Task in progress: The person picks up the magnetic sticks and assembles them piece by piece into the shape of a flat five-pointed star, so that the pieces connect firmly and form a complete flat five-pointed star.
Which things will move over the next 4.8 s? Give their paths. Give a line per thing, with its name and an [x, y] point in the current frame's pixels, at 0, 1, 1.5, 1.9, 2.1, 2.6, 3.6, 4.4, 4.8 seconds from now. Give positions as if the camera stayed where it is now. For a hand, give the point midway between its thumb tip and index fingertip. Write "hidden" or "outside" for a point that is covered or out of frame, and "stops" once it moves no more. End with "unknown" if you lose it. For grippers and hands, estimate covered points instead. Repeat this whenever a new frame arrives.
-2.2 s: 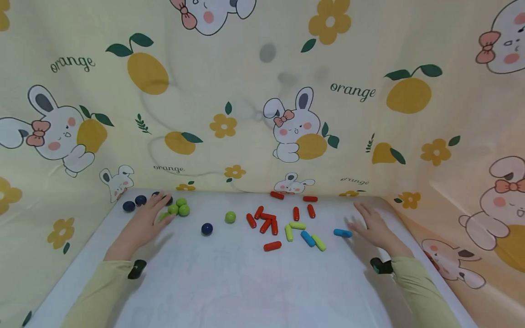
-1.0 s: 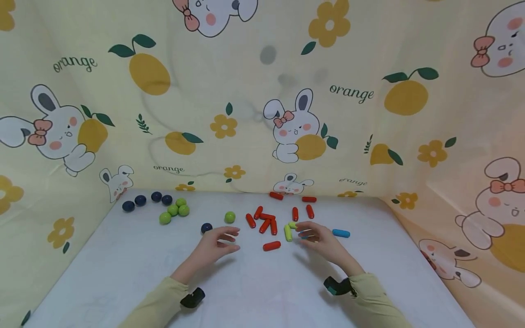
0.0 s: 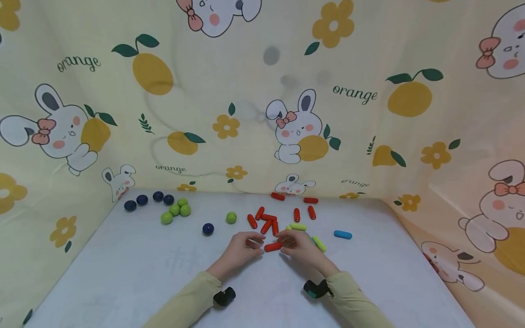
red magnetic stick: [273, 247] [270, 249] [259, 259] [254, 266] stops
dark blue magnetic ball: [208, 229] [208, 229] [208, 229] [208, 229] [208, 229] [208, 229] [210, 231] [233, 257] [238, 262]
left hand: [270, 244] [271, 248] [259, 259] [253, 264] [252, 263] [223, 228] [219, 228] [241, 252] [247, 258]
right hand: [282, 243] [277, 247] [266, 258] [260, 265] stops

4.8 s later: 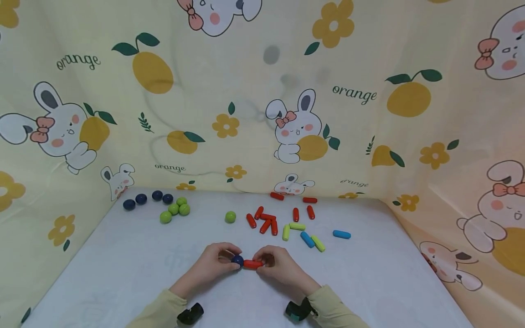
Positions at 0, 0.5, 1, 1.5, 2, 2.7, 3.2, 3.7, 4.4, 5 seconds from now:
light blue magnetic stick: [308, 240] [308, 240] [307, 239] [306, 237] [307, 237] [303, 241] [292, 242] [268, 250] [255, 254] [253, 253]
right hand: [259, 264] [261, 264] [294, 244] [312, 241] [312, 237] [306, 241] [295, 242] [270, 250] [258, 253] [257, 249]

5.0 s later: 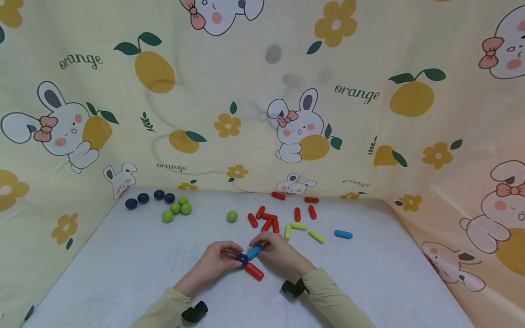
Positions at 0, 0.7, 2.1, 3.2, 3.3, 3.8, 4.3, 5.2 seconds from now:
red magnetic stick: [254, 272] [257, 270] [263, 257] [263, 257] [261, 255] stops
dark blue magnetic ball: [242, 261] [242, 263] [257, 272] [262, 271] [264, 269] stops
light blue magnetic stick: [254, 252] [250, 251] [246, 263] [248, 267] [248, 267] [249, 266] [250, 266] [250, 272]
green magnetic ball: [231, 216] [231, 216] [231, 216] [231, 216] [231, 216] [231, 216] [231, 216] [241, 231]
left hand: [247, 256] [248, 258] [248, 259] [249, 265] [249, 266] [244, 253] [234, 216] [250, 229]
right hand: [258, 249] [270, 266] [269, 251] [267, 266] [267, 266] [267, 265] stops

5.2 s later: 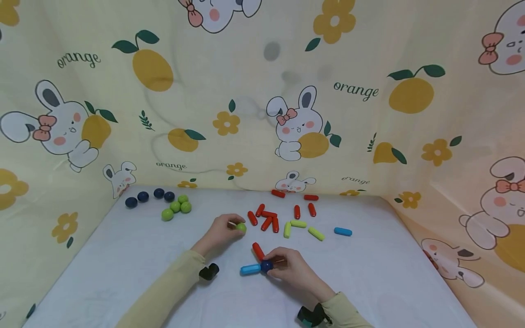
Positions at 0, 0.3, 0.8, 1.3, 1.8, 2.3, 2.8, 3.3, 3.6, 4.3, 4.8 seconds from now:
green magnetic ball: [240, 229] [248, 235] [253, 238] [260, 237] stops
green magnetic ball: [167, 214] [167, 214] [167, 214] [167, 214] [167, 214] [167, 214] [167, 214] [172, 214] [175, 214] [185, 225] [225, 249]
left hand: [250, 227] [255, 232] [259, 235] [262, 232] [247, 231] [190, 210] [168, 209] [176, 213] [180, 212] [192, 222] [232, 245]

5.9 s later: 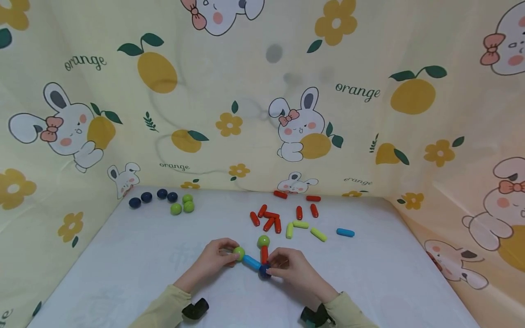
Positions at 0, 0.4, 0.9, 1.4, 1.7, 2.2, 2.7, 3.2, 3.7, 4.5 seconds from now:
red magnetic stick: [264, 255] [264, 256] [259, 261] [258, 267] [256, 271] [255, 272] [255, 272] [247, 271] [241, 270] [242, 270]
dark blue magnetic ball: [265, 272] [264, 272] [249, 274] [243, 275] [239, 276] [239, 275] [238, 275] [232, 271] [227, 267] [226, 266]
light blue magnetic stick: [252, 262] [251, 263] [241, 260] [244, 259] [244, 259] [245, 259] [244, 259] [240, 258] stops
green magnetic ball: [263, 241] [263, 242] [266, 249] [271, 259] [271, 265] [271, 266] [270, 268] [264, 272] [258, 274] [257, 274]
green magnetic ball: [239, 253] [239, 253] [236, 246] [244, 245] stops
left hand: [245, 251] [244, 251] [239, 243] [247, 239] [253, 241] [248, 257] [248, 261] [239, 258] [235, 256] [234, 256]
right hand: [272, 264] [268, 241] [270, 247] [274, 257] [274, 263] [274, 265] [289, 241] [291, 231] [291, 235] [289, 235]

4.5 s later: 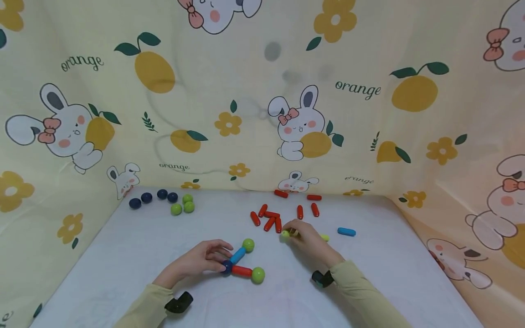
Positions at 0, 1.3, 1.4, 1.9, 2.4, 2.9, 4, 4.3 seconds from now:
red magnetic stick: [242, 271] [241, 271] [241, 271] [243, 274] [243, 274] [243, 273] [265, 259] [267, 257]
dark blue magnetic ball: [226, 267] [226, 267] [226, 267] [226, 272] [226, 273] [225, 274] [264, 275] [267, 273]
light blue magnetic stick: [238, 255] [237, 256] [237, 256] [236, 259] [236, 259] [233, 259] [248, 269] [251, 269]
green magnetic ball: [258, 274] [258, 274] [258, 275] [259, 274] [259, 274] [259, 271] [267, 245] [266, 243]
green magnetic ball: [249, 245] [248, 245] [248, 246] [246, 246] [245, 247] [242, 245] [234, 263] [235, 265]
yellow-green magnetic stick: [287, 234] [258, 241] [258, 241] [257, 239] [255, 241] [252, 238] [225, 249] [224, 253]
left hand: [234, 257] [234, 257] [234, 257] [250, 243] [253, 244] [249, 243] [236, 252] [232, 248]
right hand: [289, 235] [260, 242] [260, 241] [261, 238] [264, 240] [261, 266] [269, 243] [269, 241]

